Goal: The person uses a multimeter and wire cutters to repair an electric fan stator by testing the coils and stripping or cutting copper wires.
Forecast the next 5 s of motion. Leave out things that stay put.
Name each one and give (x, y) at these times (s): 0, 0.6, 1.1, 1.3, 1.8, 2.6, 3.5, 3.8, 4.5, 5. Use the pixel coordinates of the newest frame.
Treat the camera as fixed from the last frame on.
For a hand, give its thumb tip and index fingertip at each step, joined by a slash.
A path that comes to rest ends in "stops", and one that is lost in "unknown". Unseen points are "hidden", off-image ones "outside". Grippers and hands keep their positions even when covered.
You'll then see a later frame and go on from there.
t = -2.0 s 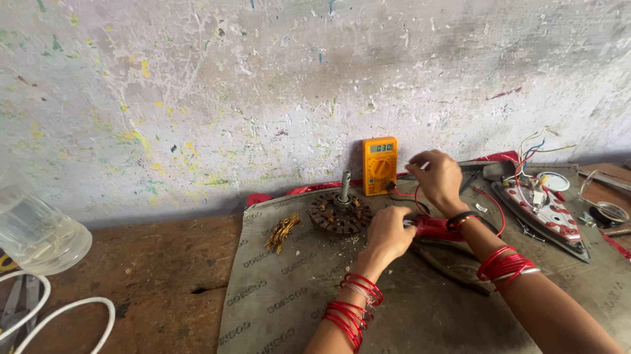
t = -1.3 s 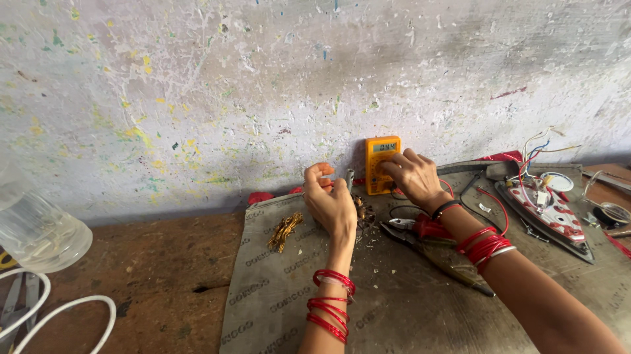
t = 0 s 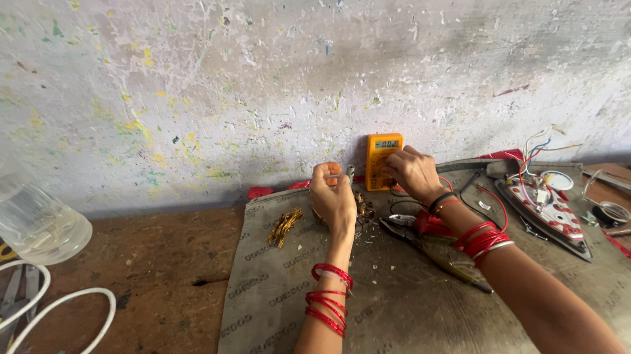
red-handled wire cutters: (422, 224) (422, 224) (422, 224) (422, 224) (422, 224) (422, 224) (481, 257) (526, 269) stops
black multimeter probe lead: (470, 181) (470, 181) (470, 181) (470, 181) (470, 181) (470, 181) (470, 181) (470, 181) (463, 183) (394, 212)
left hand: (343, 177)/(339, 170) (345, 179)/(341, 171) (345, 180)/(341, 172) (345, 181)/(341, 172) (344, 178)/(339, 170) (335, 179)/(332, 171) (405, 205)/(406, 204) (410, 188)/(407, 189) (367, 161)/(372, 161) (315, 182)/(310, 183)
right hand: (384, 168)/(391, 165) (387, 170)/(386, 162) (382, 165)/(389, 164) (383, 167)/(389, 165) (421, 167)/(419, 160) (403, 185)/(402, 182) (494, 265)/(467, 230) (513, 209)/(486, 195) (481, 176)/(468, 175) (413, 215)/(393, 201)

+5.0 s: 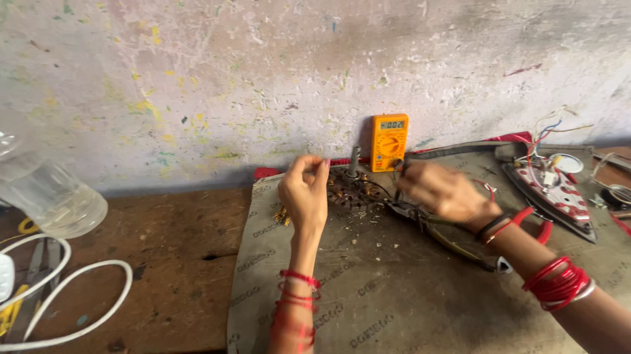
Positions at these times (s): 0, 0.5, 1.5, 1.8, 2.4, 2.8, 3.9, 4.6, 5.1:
black multimeter probe lead: (399, 189) (357, 217) (340, 226) (328, 228) (328, 222) (329, 198) stops
red multimeter lead: (490, 192) (490, 192) (433, 204) (422, 215) (413, 212) (430, 190) (412, 210) (421, 209) (415, 211)
left hand: (322, 160)/(318, 161) (348, 204)/(349, 213) (331, 200)/(340, 204) (317, 202)/(327, 204) (322, 195)/(317, 191) (339, 191)/(333, 187) (337, 189)/(334, 191) (326, 195)/(317, 192) (333, 195)/(328, 184)
right hand: (418, 194)/(399, 179) (385, 240)/(366, 227) (465, 162)/(457, 149) (382, 165)/(362, 163) (360, 174)/(360, 169) (348, 185)/(348, 180) (385, 167)/(382, 165) (398, 181)/(399, 170) (389, 192)/(392, 186)

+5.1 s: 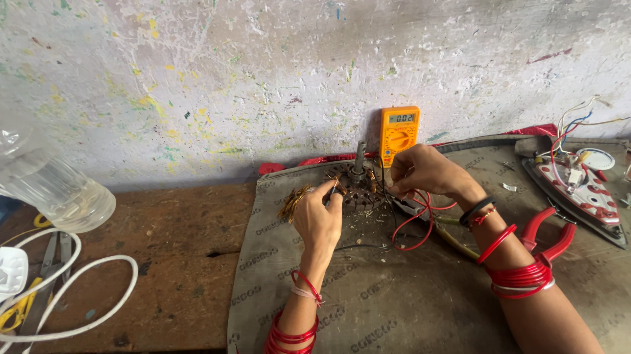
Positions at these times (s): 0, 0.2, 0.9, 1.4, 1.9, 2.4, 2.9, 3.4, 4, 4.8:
red multimeter lead: (419, 216) (417, 216) (422, 210) (413, 216) (404, 218) (405, 217) (405, 216) (408, 217) (414, 215) (409, 216)
left hand: (336, 193)/(332, 181) (343, 189)/(335, 184) (342, 184)/(335, 186) (343, 184)/(336, 187) (344, 184)/(337, 187) (344, 185)/(337, 188) (345, 184)/(339, 186) (353, 182)/(349, 177) stops
right hand: (396, 190)/(400, 184) (395, 191)/(397, 182) (414, 176)/(403, 174) (404, 181)/(387, 183) (365, 188)/(372, 176) (372, 179)/(373, 175) (368, 186)/(365, 180) (364, 191)/(359, 188) (390, 187)/(385, 166) (376, 191)/(374, 184)

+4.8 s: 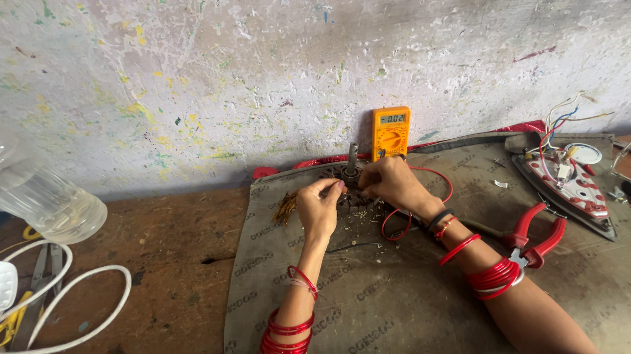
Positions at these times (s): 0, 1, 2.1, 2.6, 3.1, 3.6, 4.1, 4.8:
left hand: (341, 182)/(341, 181) (340, 182)/(340, 182) (340, 182)/(340, 181) (337, 186)/(333, 182) (328, 191)/(323, 177) (346, 196)/(340, 194) (330, 186)/(331, 192) (340, 195)/(337, 196)

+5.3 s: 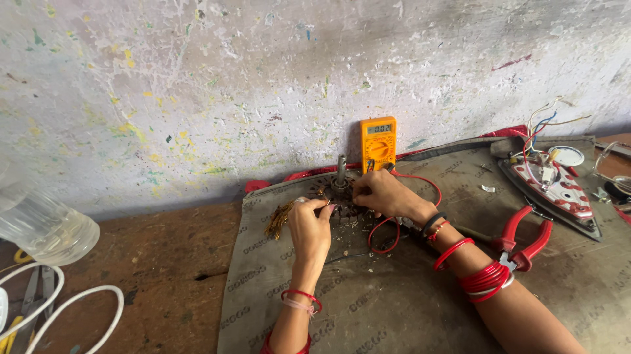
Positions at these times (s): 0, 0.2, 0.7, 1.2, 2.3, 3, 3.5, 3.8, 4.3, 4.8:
right hand: (359, 200)/(358, 201) (358, 201)/(358, 202) (359, 202)/(358, 202) (359, 195)/(359, 194) (357, 200)/(364, 193) (357, 204)/(364, 199) (385, 159)/(389, 153) (376, 158)/(378, 148) (375, 153)/(386, 154) (375, 152)/(386, 156)

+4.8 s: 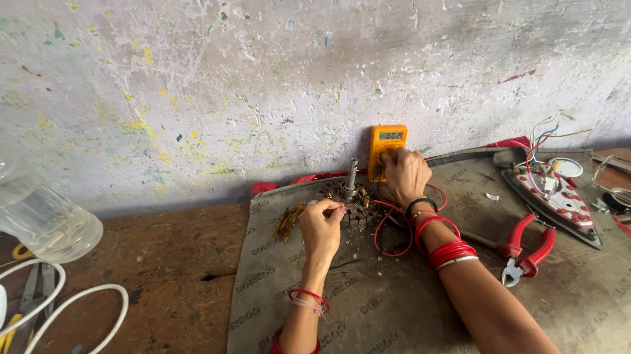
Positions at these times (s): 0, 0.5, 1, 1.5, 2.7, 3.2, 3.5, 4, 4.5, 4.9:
right hand: (384, 157)/(394, 161) (386, 162)/(397, 160) (408, 143)/(407, 142) (378, 210)/(381, 196) (374, 200)/(369, 190) (367, 204)/(368, 197) (372, 198)/(377, 191) (377, 196)/(381, 191) (388, 200)/(381, 192) (392, 186)/(393, 185)

